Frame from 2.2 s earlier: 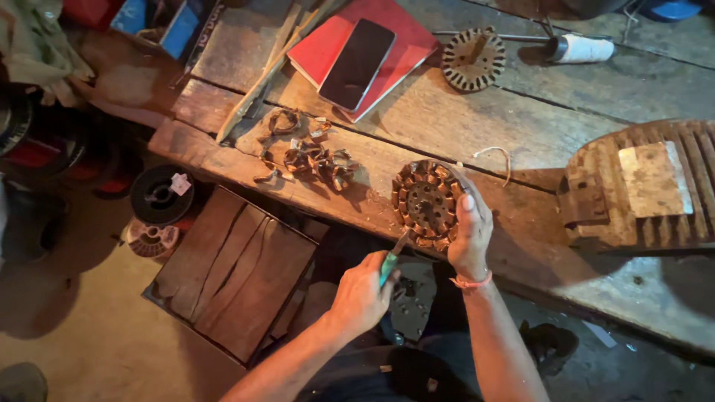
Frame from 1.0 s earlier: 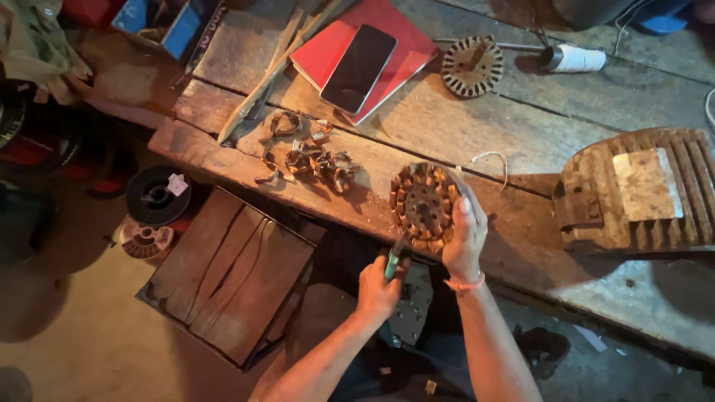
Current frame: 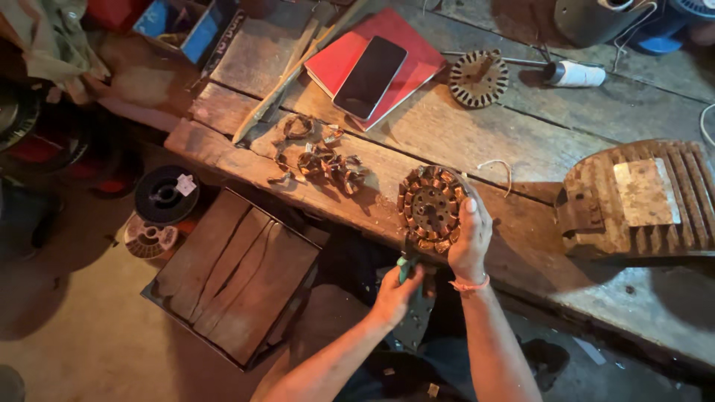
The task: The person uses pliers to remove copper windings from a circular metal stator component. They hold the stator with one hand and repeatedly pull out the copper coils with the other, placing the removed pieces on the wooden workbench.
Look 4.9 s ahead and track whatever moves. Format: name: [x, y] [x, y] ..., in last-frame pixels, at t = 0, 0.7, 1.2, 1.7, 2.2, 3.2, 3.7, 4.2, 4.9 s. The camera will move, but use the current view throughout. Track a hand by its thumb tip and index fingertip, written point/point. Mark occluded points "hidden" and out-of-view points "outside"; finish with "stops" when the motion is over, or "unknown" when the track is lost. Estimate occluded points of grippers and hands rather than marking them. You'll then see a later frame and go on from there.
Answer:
teal-handled pliers: [404, 262] [374, 297] [388, 305] [385, 302] [377, 297] [375, 229] [378, 226] [378, 236] [388, 238]
round stator with copper windings: [432, 209] [430, 187] [453, 178] [435, 200] stops
left hand: [421, 272]/[428, 274] [388, 306]/[397, 311] [402, 316]/[411, 317] [369, 293]/[407, 313] [383, 308]/[389, 299] [360, 256]/[358, 237] [371, 264]/[364, 244] [380, 257]/[365, 246] [398, 256]/[395, 258]
right hand: [474, 202]/[459, 182] [458, 152]/[453, 139] [418, 164]/[459, 151] [432, 183]/[439, 149] [407, 177]/[411, 148] [429, 173]/[440, 156] [424, 173]/[438, 156] [425, 177]/[436, 158] [431, 172]/[435, 157]

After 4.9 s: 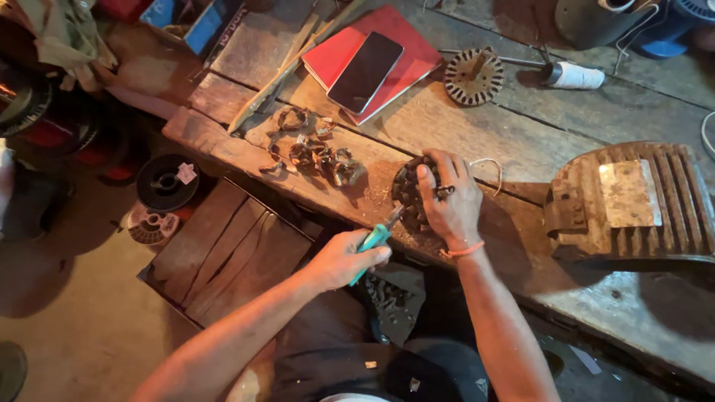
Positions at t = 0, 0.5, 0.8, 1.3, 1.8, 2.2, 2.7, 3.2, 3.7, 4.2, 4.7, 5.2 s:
teal-handled pliers: [379, 233] [342, 241] [333, 239] [386, 277] [386, 251] [386, 241] [388, 244] [392, 243] [351, 216] [350, 213] [401, 264] [400, 253]
small copper coil piece: hidden hidden hidden hidden hidden hidden [402, 221] [411, 225] [355, 187] [353, 177] stops
left hand: [387, 251]/[386, 253] [317, 240]/[340, 278] [312, 241]/[325, 224] [389, 319]/[400, 307] [373, 287]/[402, 272] [366, 264]/[399, 265] [388, 266]/[385, 271] [389, 269]/[382, 252] [356, 234]/[365, 235] [345, 220]/[373, 225] [393, 292]/[420, 288] [383, 261]/[416, 273]

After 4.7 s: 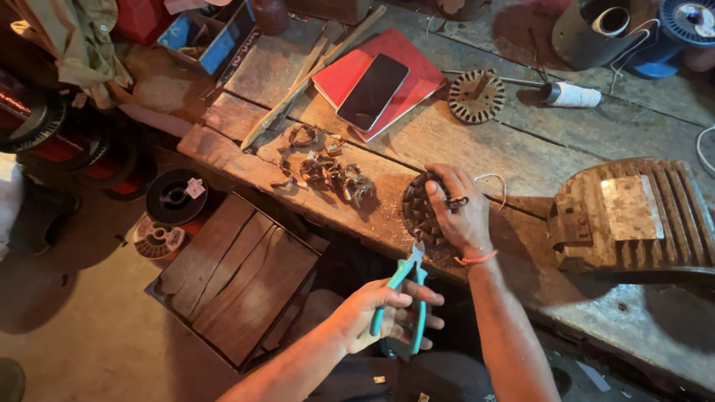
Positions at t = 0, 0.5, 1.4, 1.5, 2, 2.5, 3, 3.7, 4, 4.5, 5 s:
left hand: [404, 299]/[430, 296] [394, 268]/[427, 280] [402, 278]/[426, 291] [398, 276]/[426, 289] [394, 278]/[429, 286] [391, 272]/[433, 280] [400, 296]/[418, 295] [421, 296]/[416, 302] [411, 280]/[407, 293] [410, 283]/[413, 295] [410, 297]/[405, 283]

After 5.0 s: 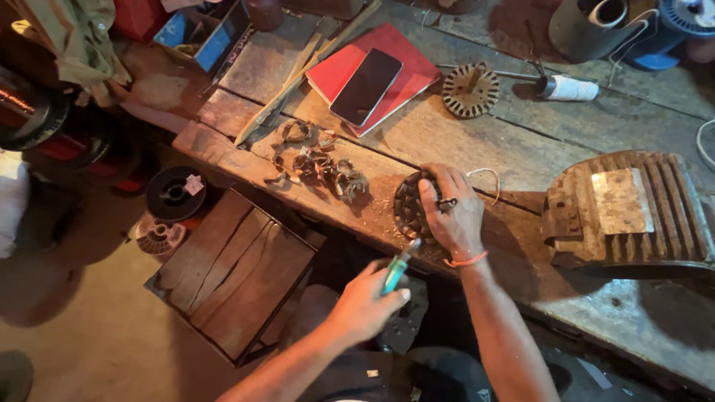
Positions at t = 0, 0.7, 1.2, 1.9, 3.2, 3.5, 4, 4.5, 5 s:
teal-handled pliers: [397, 269] [393, 271] [407, 274] [404, 261] [399, 258] [400, 260] [404, 252] [398, 260] [396, 260]
left hand: [405, 295]/[401, 281] [396, 295]/[409, 286] [387, 280]/[428, 283] [408, 273]/[407, 277] [409, 272]/[411, 276] [384, 262]/[421, 269] [379, 250]/[419, 256] [383, 262]/[392, 279] [404, 287]/[396, 284]

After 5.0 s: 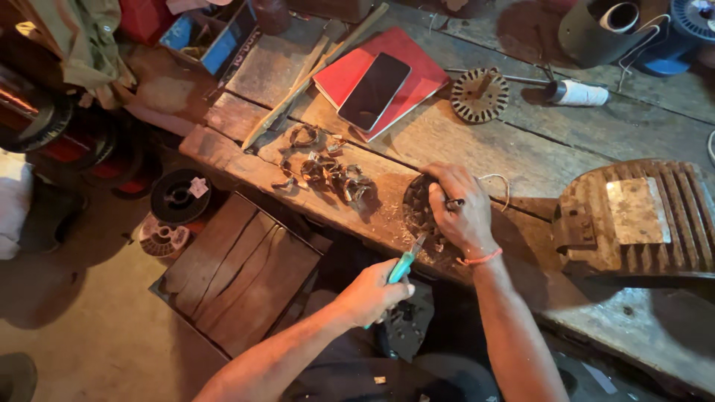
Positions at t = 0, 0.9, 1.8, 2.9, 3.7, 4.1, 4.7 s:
teal-handled pliers: [404, 262] [350, 226] [353, 235] [423, 204] [416, 204] [414, 202] [370, 178]
round stator with copper windings: [433, 210] [433, 209] [462, 202] [458, 205] [458, 206] [455, 206] [464, 203]
small copper coil piece: [422, 237] [367, 205] [377, 216] hidden hidden hidden hidden
left hand: [412, 290]/[404, 286] [351, 247]/[342, 227] [359, 263]/[350, 238] [448, 226]/[442, 214] [435, 227]/[431, 215] [431, 228]/[429, 219] [377, 201]/[372, 194]
right hand: [436, 186]/[428, 171] [431, 183]/[428, 169] [487, 180]/[475, 159] [489, 179]/[469, 159] [484, 181]/[465, 161] [482, 181]/[464, 162] [496, 178]/[476, 158]

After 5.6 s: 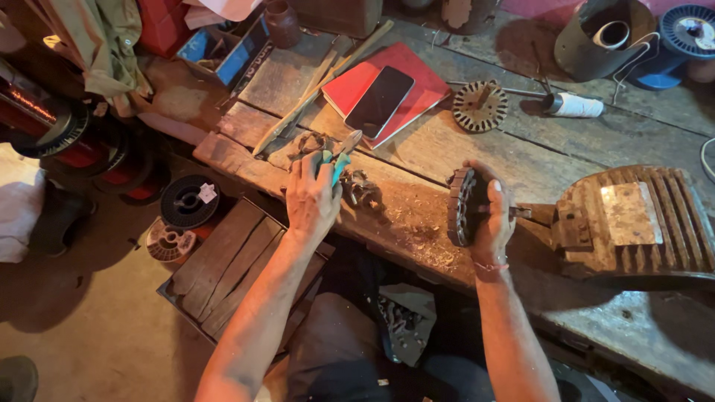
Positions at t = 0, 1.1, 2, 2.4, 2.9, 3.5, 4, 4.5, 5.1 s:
teal-handled pliers: [337, 163] [404, 254] [430, 281] [453, 295] [474, 283] [465, 272] [453, 265] [466, 281] [476, 273]
round stator with copper windings: [464, 207] [496, 203] [508, 206] [510, 206] [513, 205] [500, 208] [500, 208] [519, 206] [523, 218]
left hand: [337, 184]/[331, 163] [420, 264]/[421, 257] [443, 328]/[447, 317] [451, 330]/[466, 322] [470, 313]/[486, 304] [465, 304]/[479, 293] [450, 296]/[450, 272] [444, 301]/[474, 304] [438, 277]/[491, 294]
right hand: [496, 182]/[474, 163] [526, 185]/[504, 164] [533, 186]/[511, 159] [537, 190]/[513, 160] [536, 188]/[508, 162] [531, 186]/[497, 166] [529, 193]/[503, 170] [536, 199]/[506, 176] [538, 203]/[505, 180]

